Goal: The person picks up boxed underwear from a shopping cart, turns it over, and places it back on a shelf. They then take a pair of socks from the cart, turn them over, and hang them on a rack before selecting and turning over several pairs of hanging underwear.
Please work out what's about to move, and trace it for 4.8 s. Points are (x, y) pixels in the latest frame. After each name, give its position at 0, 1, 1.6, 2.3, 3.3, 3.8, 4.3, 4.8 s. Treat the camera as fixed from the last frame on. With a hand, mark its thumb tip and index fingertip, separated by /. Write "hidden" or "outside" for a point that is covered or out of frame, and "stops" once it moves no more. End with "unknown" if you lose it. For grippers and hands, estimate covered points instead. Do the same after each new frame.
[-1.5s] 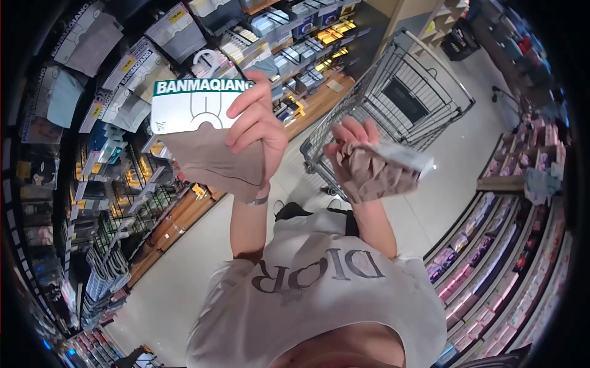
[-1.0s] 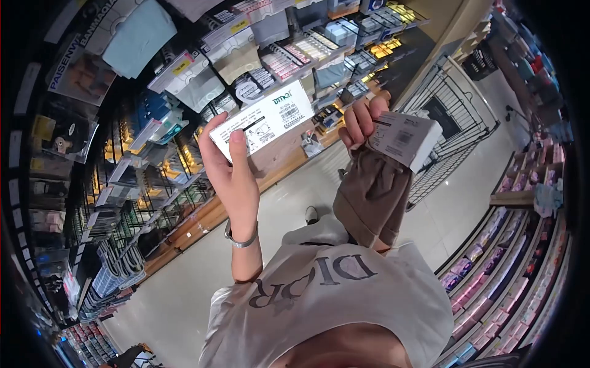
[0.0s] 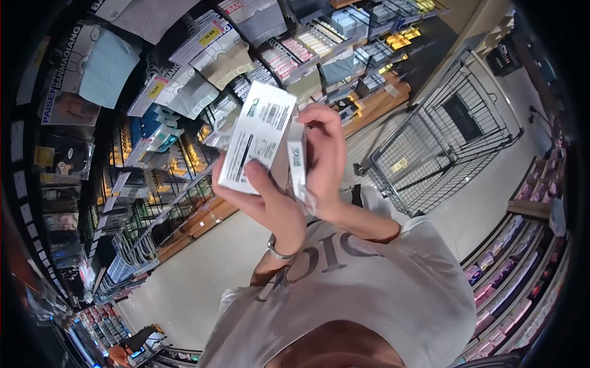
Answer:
taupe underwear on white and green BANMAQIANG card: (260, 140) (240, 144) (249, 92) (226, 106) (197, 116) (258, 153) (287, 129) (308, 114)
taupe underwear on white and green BANMAQIANG card: (297, 166) (349, 136) (306, 112) (284, 124) (258, 129) (201, 152) (226, 149) (259, 128)
left hand: (244, 166)/(224, 157) (221, 164)/(201, 161) (280, 118)/(216, 109) (250, 131)/(196, 126) (212, 142)/(168, 138) (281, 124)/(277, 123) (242, 172)/(244, 154) (238, 166)/(247, 137)
right hand: (311, 129)/(305, 122) (364, 128)/(357, 121) (325, 89)/(316, 74) (353, 96)/(354, 57) (343, 98)/(344, 47) (280, 116)/(267, 98) (292, 99)/(281, 92) (309, 79)/(296, 77)

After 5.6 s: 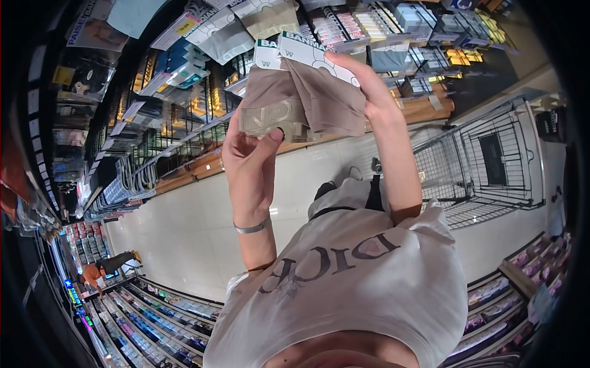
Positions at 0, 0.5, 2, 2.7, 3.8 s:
taupe underwear on white and green BANMAQIANG card: (324, 85) (320, 88) (224, 106) (161, 110) (134, 145)
taupe underwear on white and green BANMAQIANG card: (271, 90) (255, 87) (185, 125) (138, 120) (142, 138)
left hand: (276, 133)/(257, 100) (243, 116)/(253, 113) (178, 150)/(180, 137) (126, 125)/(148, 104) (121, 151)/(131, 135)
right hand: (332, 54)/(322, 57) (334, 68)/(302, 62) (221, 83)/(217, 88) (148, 86)/(166, 72) (115, 122)/(119, 136)

